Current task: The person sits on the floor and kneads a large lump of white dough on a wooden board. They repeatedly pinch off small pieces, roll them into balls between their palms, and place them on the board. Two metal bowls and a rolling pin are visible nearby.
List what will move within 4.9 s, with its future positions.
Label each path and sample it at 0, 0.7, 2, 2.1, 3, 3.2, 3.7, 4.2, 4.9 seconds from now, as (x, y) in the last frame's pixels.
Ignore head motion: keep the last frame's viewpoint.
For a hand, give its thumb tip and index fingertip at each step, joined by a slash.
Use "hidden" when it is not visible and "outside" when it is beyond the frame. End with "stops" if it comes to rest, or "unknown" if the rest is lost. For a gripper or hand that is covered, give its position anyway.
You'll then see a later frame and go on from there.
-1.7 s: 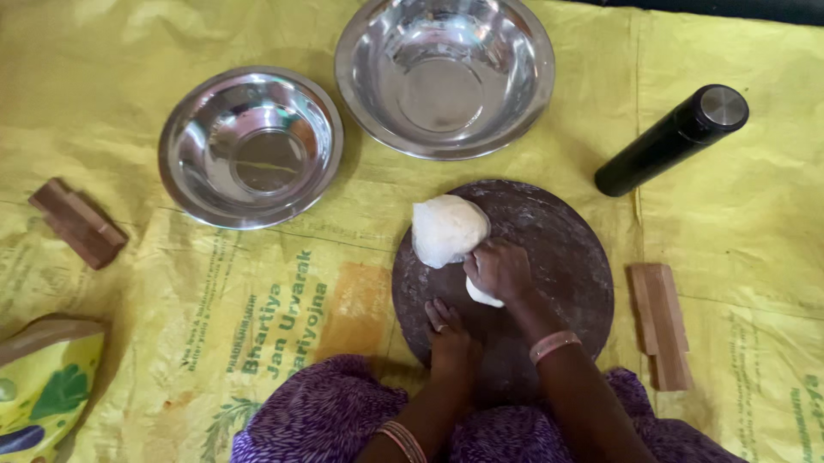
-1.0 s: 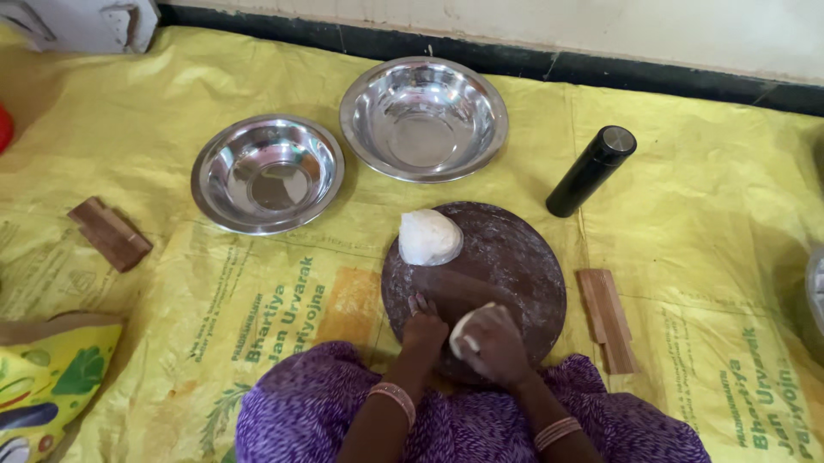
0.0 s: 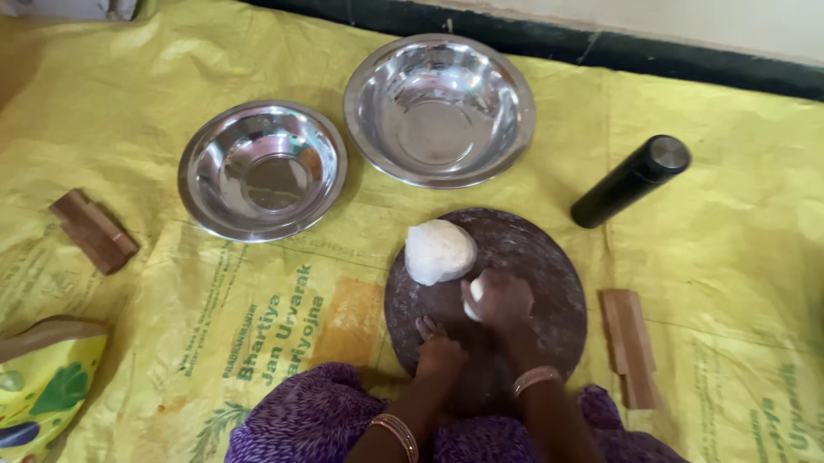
medium piece of white dough: (479, 296) (489, 316) (497, 309) (497, 284) (494, 355) (510, 338) (489, 275) (479, 288) (491, 320)
left hand: (449, 356)/(446, 344) (449, 354)/(445, 339) (459, 353)/(450, 335) (460, 353)/(450, 339) (452, 357)/(450, 345) (451, 375)/(449, 344) (457, 353)/(452, 334) (463, 344)/(449, 322) (465, 351)/(458, 329)
right hand: (464, 282)/(483, 278) (468, 314)/(494, 298) (474, 313)/(508, 297) (480, 281)/(504, 277) (478, 377)/(494, 348) (501, 350)/(516, 342) (477, 277)/(495, 275) (473, 295)/(483, 274) (471, 325)/(499, 301)

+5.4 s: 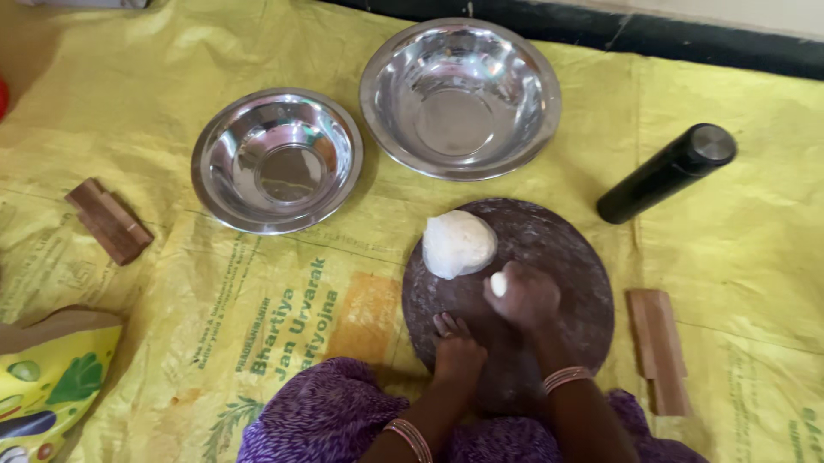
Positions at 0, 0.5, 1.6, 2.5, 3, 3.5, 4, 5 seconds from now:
medium piece of white dough: (502, 284) (496, 374) (516, 281) (523, 304) (514, 290) (538, 352) (510, 294) (531, 342)
left hand: (476, 349)/(461, 326) (469, 347)/(458, 324) (481, 355)/(468, 342) (481, 356)/(469, 343) (479, 356)/(467, 343) (473, 349)/(466, 332) (471, 362)/(467, 347) (474, 354)/(463, 329)
right hand: (488, 281)/(510, 283) (485, 385)/(496, 364) (501, 271)/(524, 269) (500, 301)/(527, 283) (501, 282)/(517, 289) (544, 356)/(550, 348) (493, 291)/(514, 290) (540, 343)/(550, 336)

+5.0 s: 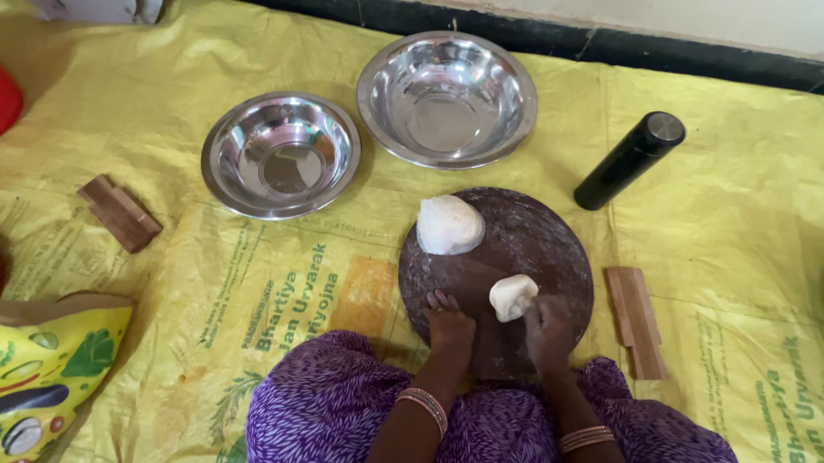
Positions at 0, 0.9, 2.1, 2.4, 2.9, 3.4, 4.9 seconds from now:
medium piece of white dough: (512, 297) (492, 261) (512, 312) (486, 304) (496, 306) (446, 277) (456, 291)
left hand: (462, 318)/(451, 298) (466, 320)/(457, 307) (492, 337)/(509, 287) (508, 335)/(514, 291) (506, 311)/(503, 290) (490, 270)/(464, 238) (453, 329)/(517, 323)
right hand: (520, 296)/(529, 292) (472, 280)/(491, 254) (516, 316)/(520, 296) (515, 313)/(515, 307) (544, 320)/(535, 316) (549, 314)/(547, 310) (477, 371)/(476, 305)

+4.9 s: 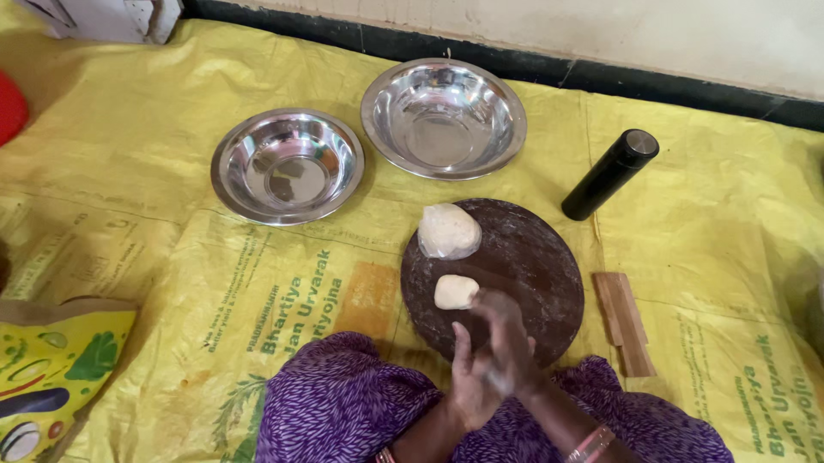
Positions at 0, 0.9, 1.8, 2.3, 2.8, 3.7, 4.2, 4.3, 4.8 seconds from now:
tiny white dough ball: hidden (478, 376) (479, 360) (452, 370) (490, 351) (547, 323) (523, 346) (517, 351) (489, 378)
left hand: (451, 328)/(508, 326) (432, 326)/(494, 318) (428, 312)/(494, 301) (438, 329)/(476, 313) (395, 347)/(462, 324) (510, 400)/(494, 375) (496, 419)/(489, 404) (495, 408)/(490, 396) (540, 395)/(541, 390)
right hand: (478, 359)/(474, 301) (510, 338)/(497, 290) (468, 339)/(469, 291) (441, 334)/(449, 286) (432, 392)/(431, 348) (549, 318)/(550, 313) (505, 415)/(506, 415) (514, 409)/(516, 409) (484, 374)/(491, 360)

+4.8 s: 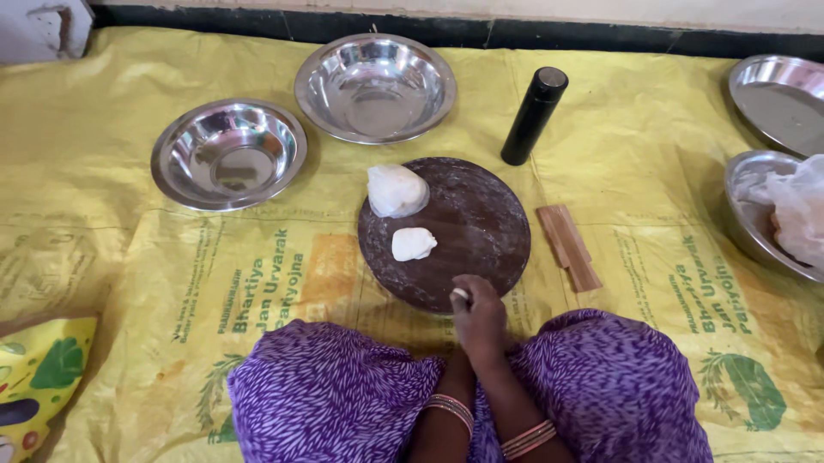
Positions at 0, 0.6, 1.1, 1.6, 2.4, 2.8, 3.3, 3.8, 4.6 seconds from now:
tiny white dough ball: (460, 295) (477, 252) (464, 228) (466, 228) (474, 229) (432, 209) (453, 223) (441, 240) hidden
left hand: (514, 316)/(516, 314) (501, 323)/(488, 313) (464, 233)/(454, 215) (471, 227)/(466, 218) (466, 225)/(467, 223) (427, 207)/(429, 206) (447, 222)/(450, 218) (419, 212)/(459, 206) (449, 229)/(489, 224)
right hand: (454, 293)/(459, 279) (487, 253)/(479, 246) (476, 233)/(467, 225) (473, 231)/(470, 226) (472, 230)/(476, 226) (457, 233)/(456, 227) (475, 222)/(470, 214) (443, 246)/(435, 219) (466, 230)/(463, 195)

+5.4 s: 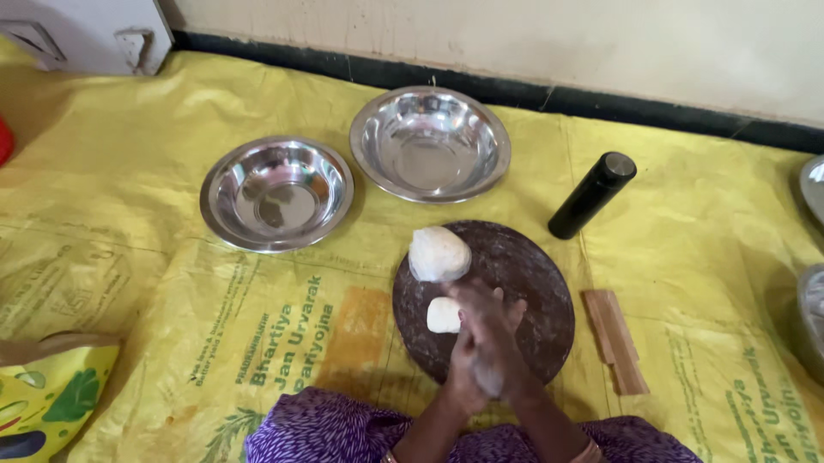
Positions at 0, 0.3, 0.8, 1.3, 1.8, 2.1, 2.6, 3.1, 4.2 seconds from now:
left hand: (438, 310)/(497, 284) (424, 307)/(472, 273) (463, 321)/(489, 289) (389, 309)/(411, 282) (485, 335)/(490, 318) (492, 344)/(494, 326) (514, 359)/(514, 330) (504, 345)/(505, 327) (503, 340)/(503, 337)
right hand: (444, 318)/(479, 281) (475, 389)/(444, 332) (468, 390)/(440, 324) (471, 353)/(464, 336) (517, 339)/(510, 328) (516, 349)/(511, 330) (517, 353)/(517, 338) (512, 356)/(514, 334) (524, 354)/(521, 343)

